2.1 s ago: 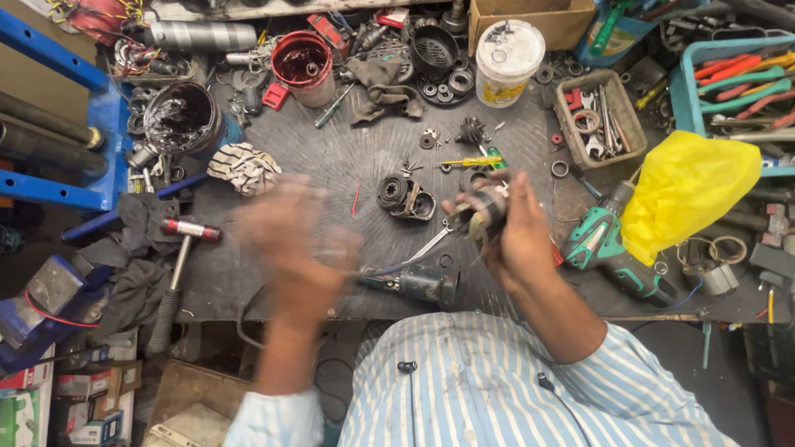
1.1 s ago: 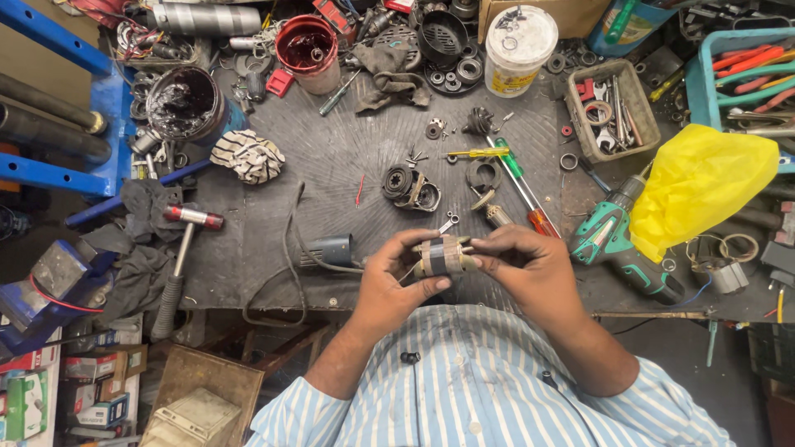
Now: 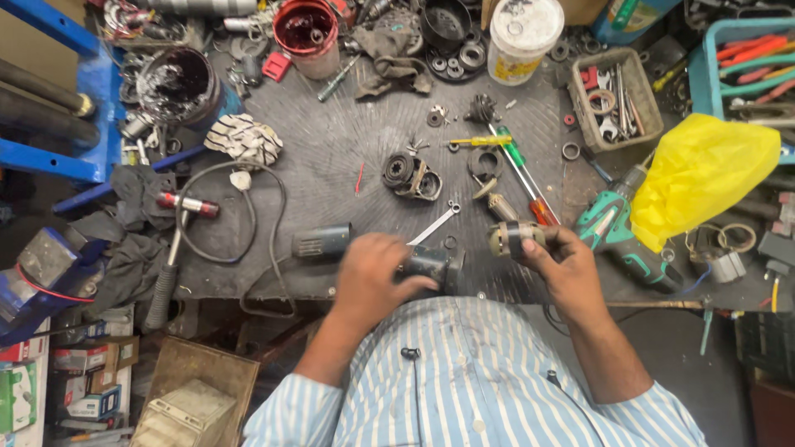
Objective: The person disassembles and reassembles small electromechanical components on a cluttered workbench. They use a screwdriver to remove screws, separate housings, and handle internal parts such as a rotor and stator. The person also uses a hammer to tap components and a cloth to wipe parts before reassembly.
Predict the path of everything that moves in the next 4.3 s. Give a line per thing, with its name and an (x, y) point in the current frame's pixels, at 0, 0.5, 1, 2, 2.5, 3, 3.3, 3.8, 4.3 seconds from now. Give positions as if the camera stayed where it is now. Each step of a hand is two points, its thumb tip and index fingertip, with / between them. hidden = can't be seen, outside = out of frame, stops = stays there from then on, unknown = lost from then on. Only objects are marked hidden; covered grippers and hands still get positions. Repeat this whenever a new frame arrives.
motor stator with black tape band: (515, 240) (458, 269) (452, 256) (447, 293) (482, 292) (526, 289) (524, 292) (521, 283) (543, 271)
dark teal grinder motor housing: (425, 267) (401, 266) (405, 271) (419, 269) stops
left hand: (434, 285)/(408, 249) (421, 256)/(454, 234) (403, 299)/(376, 260) (410, 341)/(411, 267) (422, 283)/(416, 277) (479, 294)/(481, 263) (496, 307)/(507, 289) (493, 294)/(493, 281) (465, 260)/(457, 255)
right hand: (527, 244)/(527, 239) (460, 304)/(501, 272) (470, 262)/(478, 236) (475, 300)/(452, 272) (492, 321)/(496, 275) (526, 319)/(540, 282) (530, 317)/(531, 266) (533, 305)/(526, 259) (549, 297)/(569, 254)

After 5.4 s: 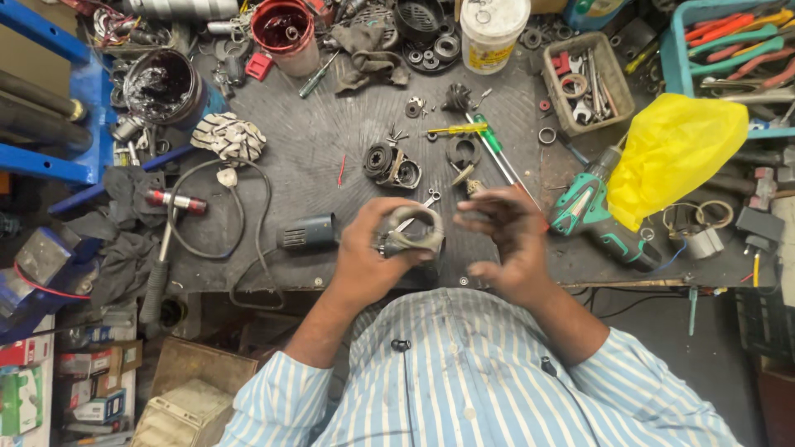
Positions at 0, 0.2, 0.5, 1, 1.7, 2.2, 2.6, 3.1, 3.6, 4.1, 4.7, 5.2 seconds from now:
motor stator with black tape band: (414, 232) (362, 222) (333, 229) (390, 290) (462, 287) (470, 290) (466, 286) (470, 283) (464, 281) (407, 242) (464, 296) (454, 281)
dark teal grinder motor housing: (407, 258) (419, 257) (485, 261) (460, 295) (467, 306) (472, 312) (467, 303) (468, 302) (466, 298) (460, 299) (466, 301) (479, 304)
left hand: (428, 253)/(411, 205) (383, 244)/(366, 201) (337, 253)/(325, 205) (417, 336)/(386, 257) (461, 303)/(464, 260) (471, 318)/(472, 268) (456, 319)/(467, 269) (461, 314)/(470, 268) (451, 308)/(461, 264) (399, 225)/(390, 195) (461, 336)/(472, 272) (468, 329)/(441, 254)
right hand: (472, 274)/(490, 189) (444, 290)/(430, 228) (492, 301)/(487, 226) (446, 324)/(449, 248) (455, 328)/(451, 255) (468, 335)/(461, 253) (462, 330)/(452, 260) (464, 329)/(456, 256) (459, 327)/(453, 255) (459, 328)/(453, 257) (460, 336)/(454, 256) (468, 327)/(462, 256)

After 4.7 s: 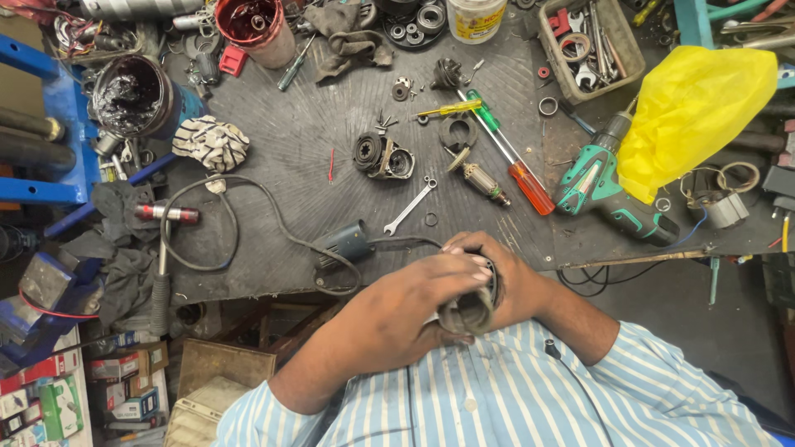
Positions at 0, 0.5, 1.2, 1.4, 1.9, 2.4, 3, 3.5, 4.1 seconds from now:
motor stator with black tape band: (465, 305) (453, 288) (388, 254) (365, 251) (452, 290) (470, 302) (471, 296) (462, 303) (448, 275)
dark teal grinder motor housing: (476, 286) (486, 284) (476, 269) (474, 277) (477, 274) (478, 270) (478, 284) (476, 295) (473, 296)
left hand: (465, 346)/(470, 281) (472, 337)/(436, 262) (402, 309)/(340, 209) (375, 304)/(304, 207) (447, 329)/(456, 244) (450, 333)/(498, 266) (465, 316)/(513, 286) (454, 334)/(486, 261) (442, 297)/(420, 225)
right hand: (467, 334)/(455, 252) (475, 325)/(464, 253) (467, 314)/(456, 242) (468, 322)/(454, 253) (465, 319)/(458, 253) (463, 321)/(457, 253) (460, 321)/(454, 266) (452, 325)/(446, 265) (492, 321)/(477, 238)

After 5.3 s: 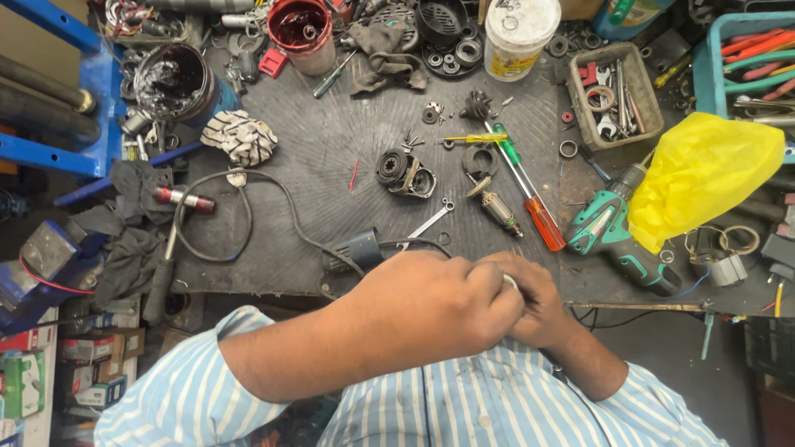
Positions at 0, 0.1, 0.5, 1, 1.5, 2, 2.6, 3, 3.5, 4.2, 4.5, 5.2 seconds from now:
motor stator with black tape band: (507, 286) (507, 285) (503, 291) (497, 297) (501, 298) (510, 295) (500, 309) (483, 294) (447, 259) stops
dark teal grinder motor housing: hidden hidden (478, 334) (476, 326) (476, 325) (480, 329) (485, 335) (481, 319) stops
left hand: (482, 314)/(477, 306) (482, 316)/(475, 305) (484, 309)/(474, 295) (469, 303)/(455, 294) (463, 324)/(482, 296) (479, 345)/(494, 301) (482, 371)/(483, 307) (490, 345)/(485, 300) (422, 249)/(450, 249) (432, 247)/(428, 239) (431, 240)/(429, 232) (432, 241)/(435, 227)
right hand: (481, 308)/(487, 266) (483, 309)/(484, 274) (479, 307)/(486, 274) (473, 317)/(480, 268) (474, 312)/(488, 269) (483, 306)/(486, 262) (473, 316)/(479, 273) (473, 314)/(492, 264) (499, 293)/(495, 259) (469, 283)/(484, 251) (470, 279)/(483, 252) (479, 258)/(483, 247)

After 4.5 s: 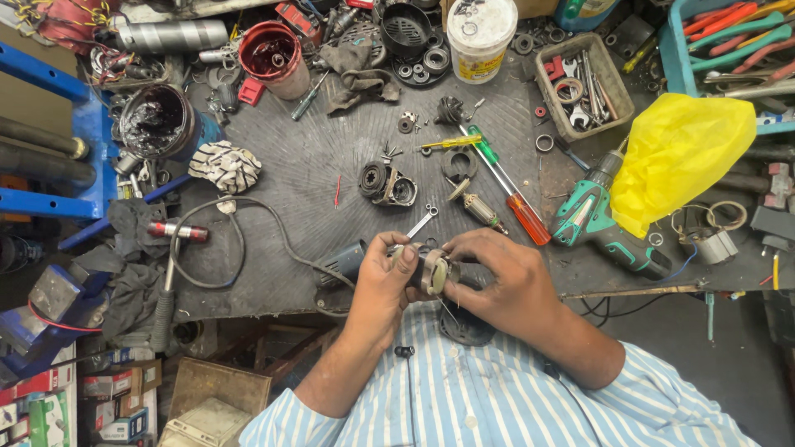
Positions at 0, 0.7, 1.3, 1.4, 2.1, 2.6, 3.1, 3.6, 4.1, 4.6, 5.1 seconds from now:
motor stator with black tape band: (425, 269) (425, 268) (427, 280) (428, 282) (412, 275) (403, 264) (403, 265) (417, 237) (408, 236) (416, 240) (389, 230)
left hand: (406, 248)/(408, 239) (406, 248)/(413, 233) (410, 268)/(421, 247) (415, 274)/(422, 250) (394, 263)/(402, 243) (403, 238)/(416, 220) (390, 234)/(395, 228) (383, 227)/(409, 206) (406, 258)/(392, 202) (414, 258)/(399, 208) (395, 256)/(374, 192)
right hand: (446, 281)/(454, 254) (452, 261)/(455, 249) (460, 267)/(454, 264) (460, 270)/(456, 266) (458, 277)/(451, 259) (444, 282)/(438, 264) (447, 276)/(437, 257) (502, 251)/(466, 258) (470, 289)/(445, 286) (454, 271)/(456, 258) (448, 273)/(447, 267)

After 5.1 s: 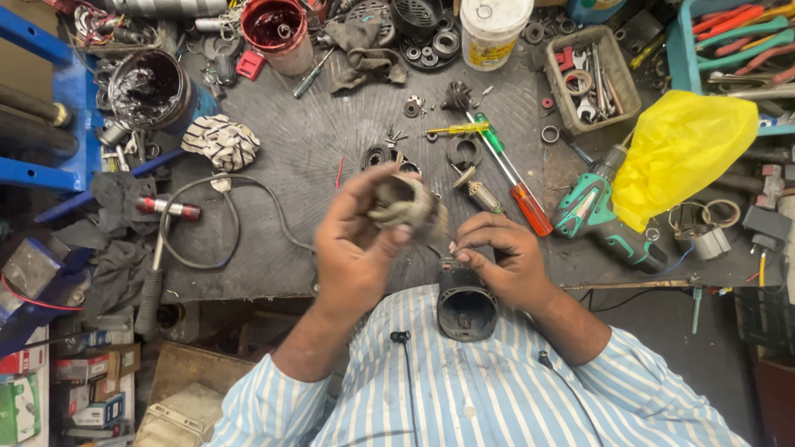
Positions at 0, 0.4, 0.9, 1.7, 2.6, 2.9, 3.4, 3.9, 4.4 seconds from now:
motor stator with black tape band: (409, 206) (419, 193) (426, 190) (449, 287) (463, 300) (472, 308) stops
dark teal grinder motor housing: (466, 305) (466, 305) (466, 305) (468, 285) (469, 284) (474, 285) (475, 294) stops
left hand: (415, 233)/(395, 167) (431, 224)/(392, 160) (412, 192)/(406, 144) (443, 327)/(431, 252) (463, 334)/(463, 279) (466, 332)/(480, 292) (462, 331)/(480, 290) (464, 325)/(479, 298) (470, 331)/(481, 294)
right hand: (458, 256)/(457, 250) (445, 270)/(433, 232) (442, 262)/(431, 254) (492, 237)/(435, 270) (493, 239)/(438, 274) (495, 241)/(445, 272) (497, 246)/(450, 281) (494, 256)/(449, 287) (492, 261)/(444, 287)

